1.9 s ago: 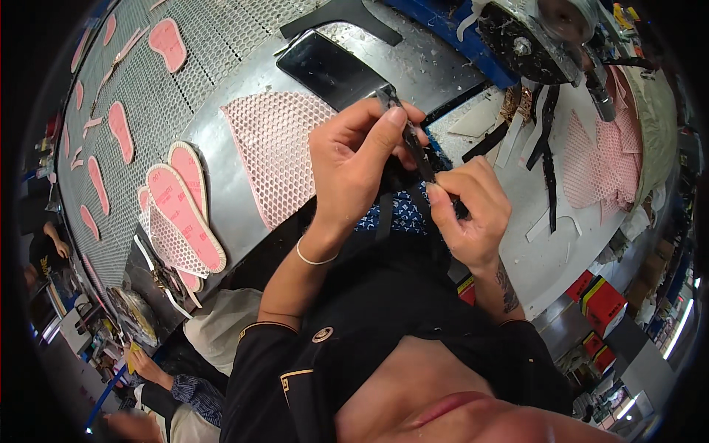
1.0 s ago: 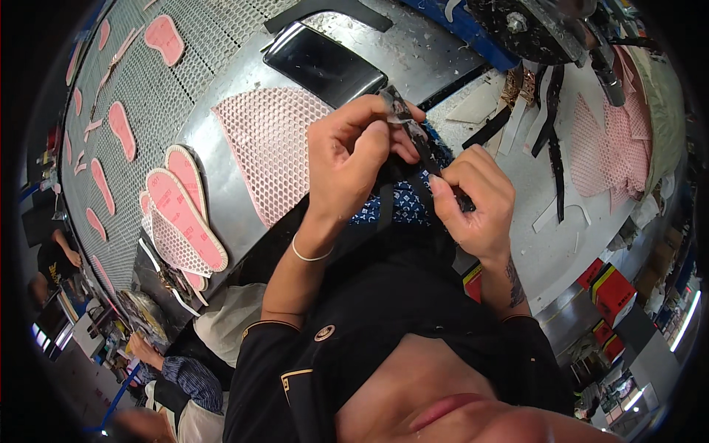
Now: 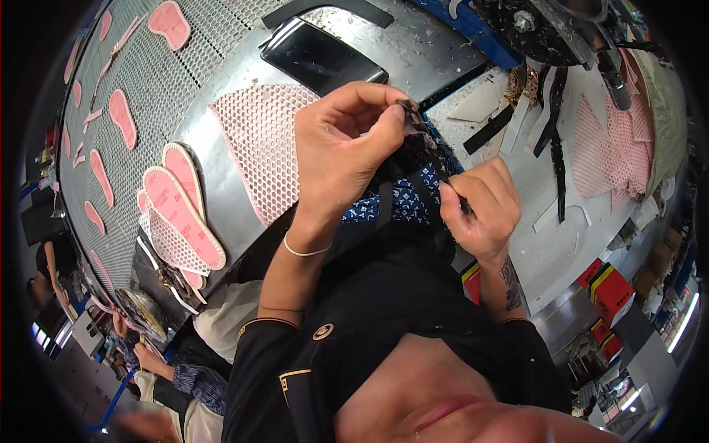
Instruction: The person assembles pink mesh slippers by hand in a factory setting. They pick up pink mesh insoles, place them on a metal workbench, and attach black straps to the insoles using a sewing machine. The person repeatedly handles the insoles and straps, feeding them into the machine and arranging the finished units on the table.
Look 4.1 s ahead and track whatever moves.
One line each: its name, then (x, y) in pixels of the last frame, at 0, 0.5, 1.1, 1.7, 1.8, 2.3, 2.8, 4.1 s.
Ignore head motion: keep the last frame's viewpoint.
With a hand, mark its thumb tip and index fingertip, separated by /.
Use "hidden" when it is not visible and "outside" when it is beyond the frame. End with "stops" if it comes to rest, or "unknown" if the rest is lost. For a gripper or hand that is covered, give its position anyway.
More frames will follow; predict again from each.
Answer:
narrow black strip: (434, 157) (443, 153) (433, 142) (462, 112) (493, 102) (562, 149) (607, 224) (604, 240)
stack of pink mesh pieces: (629, 138) (629, 138) (629, 138) (629, 138) (629, 138) (629, 138) (629, 138) (633, 84)
left hand: (401, 107)/(405, 101) (407, 105)/(410, 102) (411, 123)/(410, 119) (392, 136)/(395, 132) (394, 148)/(400, 138) (474, 80)/(467, 78) (542, 115)/(557, 102) (526, 129)/(549, 110)
right hand: (447, 183)/(454, 186) (449, 187)/(457, 190) (437, 163)/(425, 184) (461, 134)/(446, 154) (492, 120)/(472, 134) (551, 154)/(540, 144) (608, 232)/(615, 229) (666, 127)/(655, 117)

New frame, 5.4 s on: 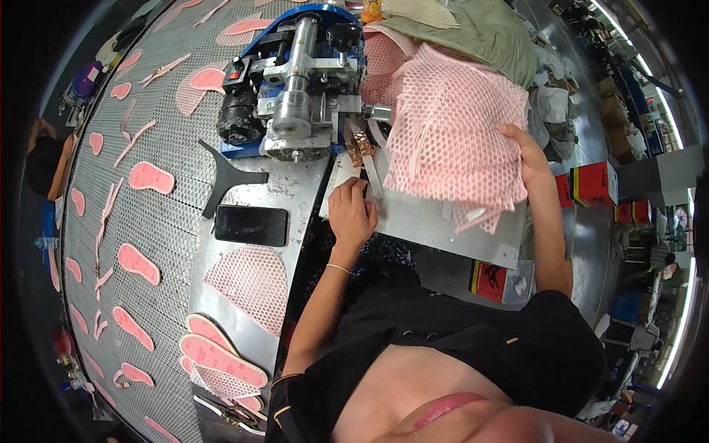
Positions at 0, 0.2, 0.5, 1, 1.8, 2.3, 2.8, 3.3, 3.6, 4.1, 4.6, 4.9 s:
stack of pink mesh pieces: (456, 135) (474, 127) (532, 28) outside (88, 153) (80, 169) (80, 180) hidden hidden hidden hidden hidden
pink mesh shoe upper: (249, 284) (249, 284) (249, 284) (249, 284) (249, 284) (249, 284) (249, 284) (249, 284) (249, 284) (249, 284) (240, 300) (229, 301)
left hand: (368, 203)/(363, 182) (366, 202)/(361, 180) (361, 231)/(364, 216) (267, 226)/(290, 252) (196, 237)/(209, 247) (199, 239)/(207, 246) (201, 244)/(207, 251) (202, 249)/(209, 255) (200, 252)/(208, 257) (188, 254)/(199, 251) (189, 310)/(186, 301) (224, 322)/(218, 314)
right hand: (500, 128)/(488, 124) (539, 133)/(529, 125) (591, 29)/(573, 19) unknown

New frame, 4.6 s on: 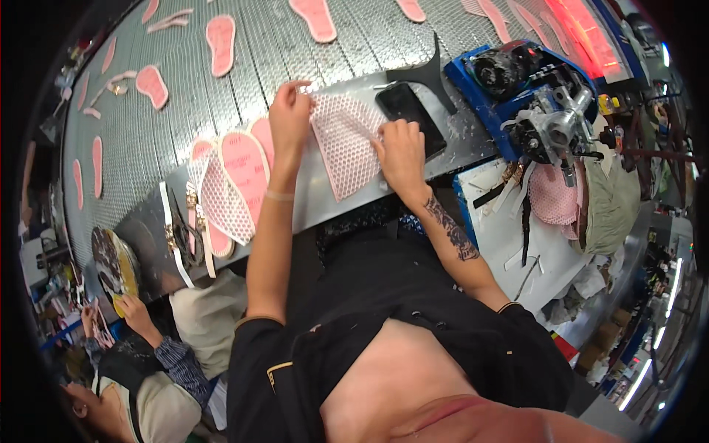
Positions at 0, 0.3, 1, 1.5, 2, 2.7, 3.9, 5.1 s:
narrow black strip: (528, 277) (528, 277) (528, 277) (528, 277) (528, 267) (513, 240) (533, 161) (526, 144)
pink mesh shoe upper: (347, 142) (350, 131) (481, 211) (335, 149) (340, 143) stops
left hand: (306, 92)/(309, 84) (328, 137)/(318, 127) (493, 184)/(490, 193) (320, 121)/(313, 114) (312, 124)/(287, 93) (485, 217)/(486, 209) (524, 172)/(514, 180) (517, 151)/(508, 164)
right hand: (375, 142)/(383, 132) (393, 158)/(401, 149) (513, 241)/(517, 232) (542, 252)/(549, 250) (525, 266)/(531, 271) (517, 236)/(516, 243) (538, 164)/(513, 153) (533, 145)/(510, 137)

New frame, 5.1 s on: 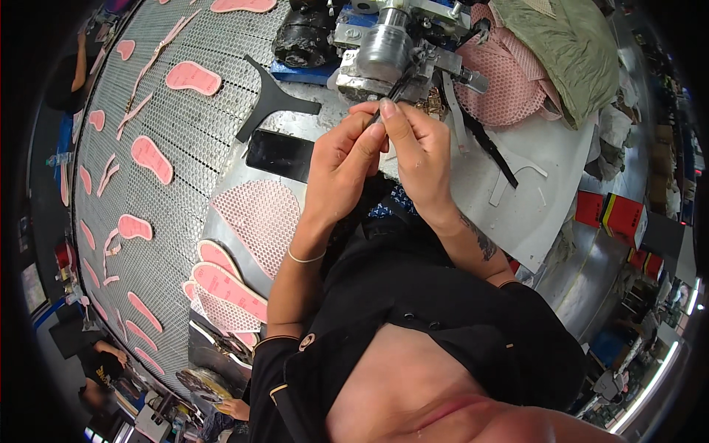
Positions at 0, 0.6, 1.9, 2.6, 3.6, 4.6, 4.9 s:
narrow black strip: (383, 109) (409, 122) (366, 85) (360, 59) (342, 104) hidden hidden
pink mesh shoe upper: (260, 219) (260, 219) (260, 219) (260, 219) (264, 215) (401, 184) (446, 175)
left hand: (379, 127)/(383, 147) (361, 148)/(364, 125) (314, 57)/(325, 88) (308, 41)/(324, 59) (240, 210)/(205, 214) (367, 187)/(320, 142) (419, 162)/(429, 152)
right hand: (390, 105)/(361, 115) (410, 137)/(405, 147) (410, 83)/(414, 99) (421, 63)/(421, 82) (355, 103)/(355, 109) (438, 201)/(427, 189) (483, 204)/(477, 188)

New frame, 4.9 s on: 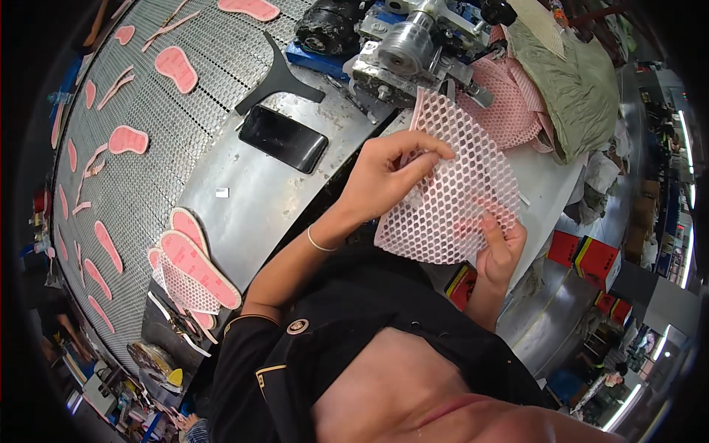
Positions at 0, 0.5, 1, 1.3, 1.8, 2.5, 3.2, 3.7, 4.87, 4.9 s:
pink mesh shoe upper: (452, 183) (433, 159) (369, 137) (371, 124) (262, 124) (170, 139) outside outside stops
left hand: (436, 160)/(447, 153) (404, 120)/(417, 113) (368, 187)/(371, 159) (407, 202)/(374, 136) (260, 168)/(238, 131) (159, 161)/(149, 139) outside (192, 52)/(187, 22) (261, 168)/(272, 161) (274, 172)/(283, 160)
right hand: (486, 218)/(482, 201) (475, 180)/(466, 165) (427, 116)/(420, 116) (457, 112)/(458, 101) (441, 20)/(426, 27) outside outside outside (498, 144)/(526, 151) (500, 142)/(528, 148)

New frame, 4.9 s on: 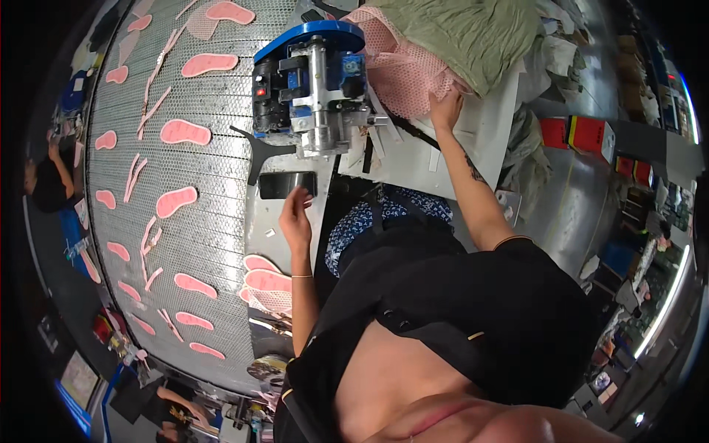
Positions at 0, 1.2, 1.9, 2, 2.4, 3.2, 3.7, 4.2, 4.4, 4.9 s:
pink mesh shoe upper: (414, 84) (413, 174) (382, 175) (375, 174) (327, 173) (283, 185) (269, 218) (208, 177) (165, 127) (208, 33)
pink insole: (209, 64) hidden hidden hidden hidden hidden (236, 29) (223, 41) (230, 40) outside
left hand: (297, 198)/(298, 189) (405, 171)/(406, 158) (346, 161)/(359, 168) (338, 161)/(352, 166) (309, 182)/(319, 179) (295, 194)/(299, 182) (273, 221)/(269, 217) (213, 172)/(204, 167) (170, 119)/(157, 119) (221, 44)/(189, 44)
right hand: (426, 94)/(450, 85) (437, 163)/(430, 124) (400, 172)/(395, 172) (393, 170)/(388, 171) (347, 160)/(352, 166) (323, 142)/(322, 143) (235, 39)/(229, 21) (247, 46)/(242, 24) (257, 37)/(258, 17) (273, 4)/outside

